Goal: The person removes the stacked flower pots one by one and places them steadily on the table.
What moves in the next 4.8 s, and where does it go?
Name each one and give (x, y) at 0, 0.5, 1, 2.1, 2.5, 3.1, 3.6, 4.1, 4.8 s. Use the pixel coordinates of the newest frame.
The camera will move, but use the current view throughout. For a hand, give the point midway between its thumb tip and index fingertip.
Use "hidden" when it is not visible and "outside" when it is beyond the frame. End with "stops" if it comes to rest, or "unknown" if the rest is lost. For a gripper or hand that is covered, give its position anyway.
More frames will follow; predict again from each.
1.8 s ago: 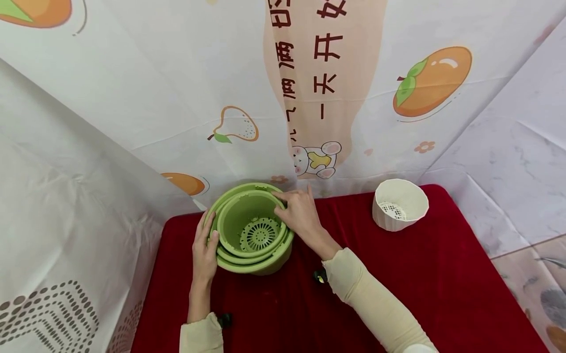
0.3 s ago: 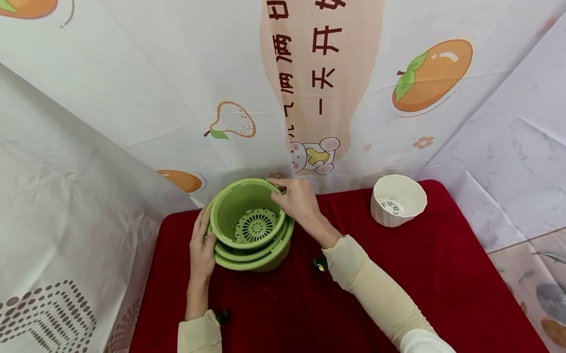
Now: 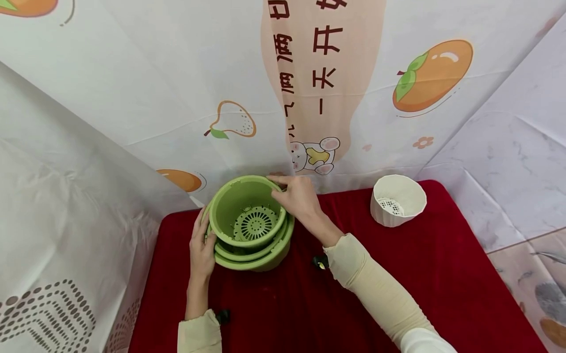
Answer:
small green flower pot: (249, 212) (248, 210) (247, 207) (252, 198) (255, 195) (265, 192) (277, 190) (293, 187) (310, 185)
right hand: (268, 183) (269, 181) (270, 177) (279, 167) (284, 163) (293, 160) (305, 157) (323, 157) (339, 155)

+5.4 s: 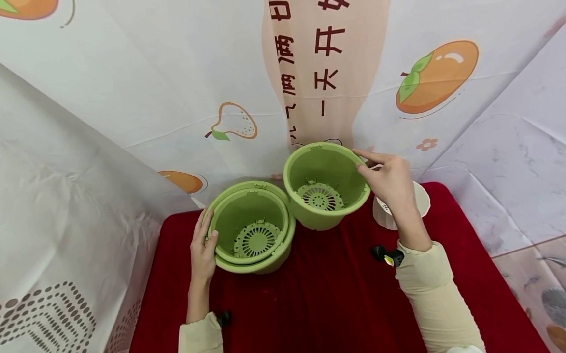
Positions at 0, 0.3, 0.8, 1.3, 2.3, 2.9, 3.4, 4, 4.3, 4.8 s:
small green flower pot: (326, 184) (331, 184) (338, 186) (343, 195) (350, 207) (352, 213) (352, 216) (353, 221) stops
right hand: (358, 157) (363, 157) (369, 161) (373, 170) (376, 186) (378, 194) (378, 198) (379, 204) stops

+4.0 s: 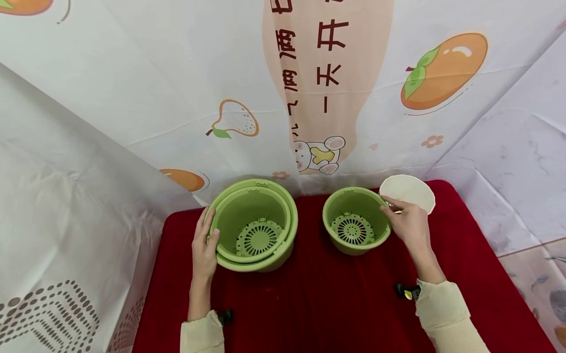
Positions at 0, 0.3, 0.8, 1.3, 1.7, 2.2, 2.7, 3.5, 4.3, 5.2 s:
right hand: (383, 202) (384, 205) (384, 204) (385, 205) (385, 206) (389, 207) (392, 203) (379, 195) (350, 191) (318, 193)

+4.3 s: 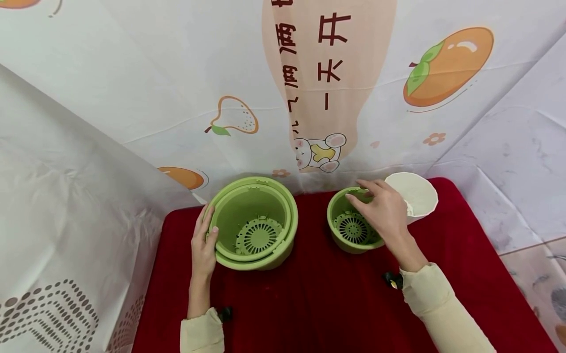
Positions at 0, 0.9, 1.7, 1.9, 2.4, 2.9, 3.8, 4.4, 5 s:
right hand: (351, 189) (319, 191) (283, 199) (280, 201) (276, 200) (278, 199) (281, 194) stops

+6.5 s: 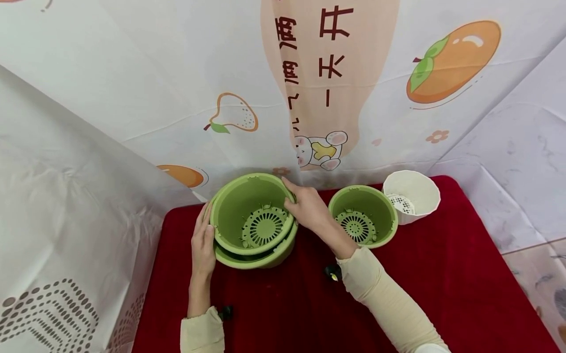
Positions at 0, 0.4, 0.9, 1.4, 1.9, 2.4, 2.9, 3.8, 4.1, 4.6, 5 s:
medium green flower pot: (253, 215) (250, 214) (250, 209) (247, 206) (245, 200) (244, 198) (246, 193) (269, 197) (279, 199) (290, 206) (301, 215)
right hand: (282, 187) (280, 184) (282, 177) (281, 173) (280, 166) (280, 163) (287, 156) (312, 157) (321, 159) (333, 164) (343, 174)

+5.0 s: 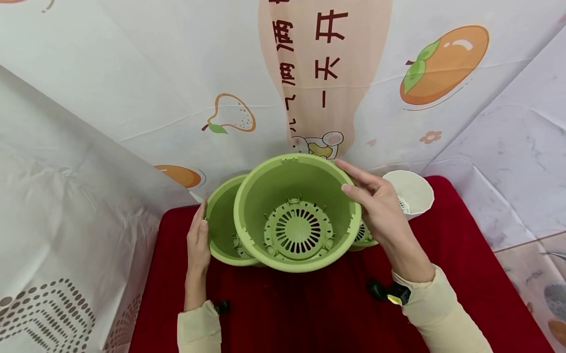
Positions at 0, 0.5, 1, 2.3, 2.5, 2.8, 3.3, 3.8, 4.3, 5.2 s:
medium green flower pot: (298, 213) (316, 228) (327, 236) (334, 255) (331, 263) (327, 269) (321, 269) (319, 272) (319, 276) (319, 286)
right hand: (339, 173) (358, 185) (371, 193) (373, 215) (370, 220) (363, 227) (356, 230) (352, 236) (350, 241) (348, 252)

